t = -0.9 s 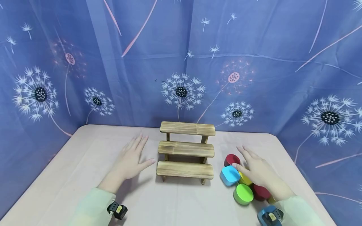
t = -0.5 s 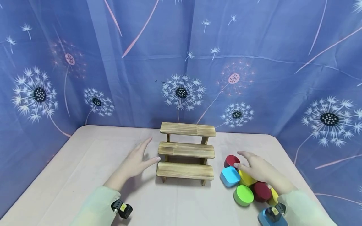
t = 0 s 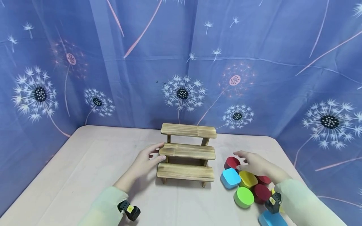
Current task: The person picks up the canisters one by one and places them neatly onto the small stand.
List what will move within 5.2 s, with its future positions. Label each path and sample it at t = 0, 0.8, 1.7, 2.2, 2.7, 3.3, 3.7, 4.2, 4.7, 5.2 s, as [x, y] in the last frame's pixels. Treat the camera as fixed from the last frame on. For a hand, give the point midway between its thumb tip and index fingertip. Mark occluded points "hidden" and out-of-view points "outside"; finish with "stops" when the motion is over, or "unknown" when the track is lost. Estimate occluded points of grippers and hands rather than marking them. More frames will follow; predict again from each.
red round canister: [232, 163] [232, 164] [237, 154] [234, 146] [234, 143] [226, 138] [223, 133] [215, 131] [210, 130] [202, 128]
right hand: [237, 161] [233, 164] [239, 151] [237, 144] [237, 140] [228, 134] [225, 130] [218, 128] [212, 127] [204, 125]

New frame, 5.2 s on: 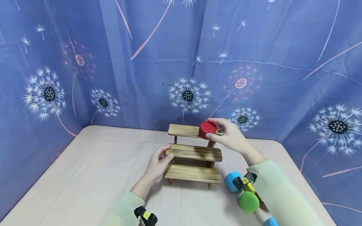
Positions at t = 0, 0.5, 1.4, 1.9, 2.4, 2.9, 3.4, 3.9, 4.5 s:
red round canister: [208, 130] [200, 129] [187, 126] [181, 125] [178, 125] stops
right hand: [210, 127] [202, 126] [188, 124] [183, 122] [180, 122] [180, 122] [186, 124] [194, 127] [210, 134]

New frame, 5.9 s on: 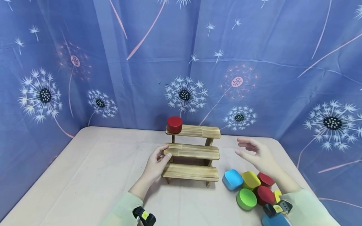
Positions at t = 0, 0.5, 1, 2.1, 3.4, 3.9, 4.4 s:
red round canister: [265, 180] [265, 180] [265, 180] [265, 178] [265, 175] [264, 169] [261, 163]
right hand: [239, 145] [249, 152] [257, 161] [266, 175] [268, 174] [266, 167] [265, 161]

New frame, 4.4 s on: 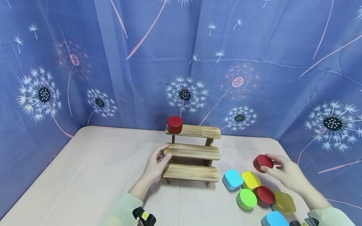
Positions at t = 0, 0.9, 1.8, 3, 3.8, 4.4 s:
red round canister: [262, 164] [254, 154] [240, 146] [222, 137] [212, 130] [205, 127]
right hand: [265, 161] [257, 152] [242, 143] [224, 134] [214, 127] [206, 123]

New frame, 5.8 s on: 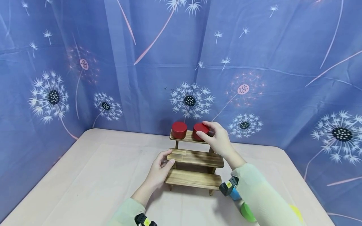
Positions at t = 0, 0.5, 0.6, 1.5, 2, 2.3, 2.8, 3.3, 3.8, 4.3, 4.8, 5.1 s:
right hand: [202, 127] [201, 127] [201, 127] [200, 130] [212, 135] [220, 140] [231, 150] [242, 160] [248, 170] [255, 179] [262, 186] [265, 192]

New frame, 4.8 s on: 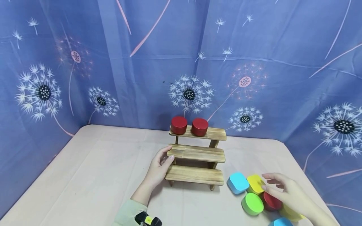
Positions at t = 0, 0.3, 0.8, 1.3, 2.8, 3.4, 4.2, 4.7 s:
red round canister: [271, 202] [271, 202] [271, 202] [271, 201] [273, 199] [275, 195] [274, 187] [271, 182]
right hand: [264, 181] [267, 187] [270, 194] [271, 197] [273, 198] [276, 192] [275, 182] [272, 177]

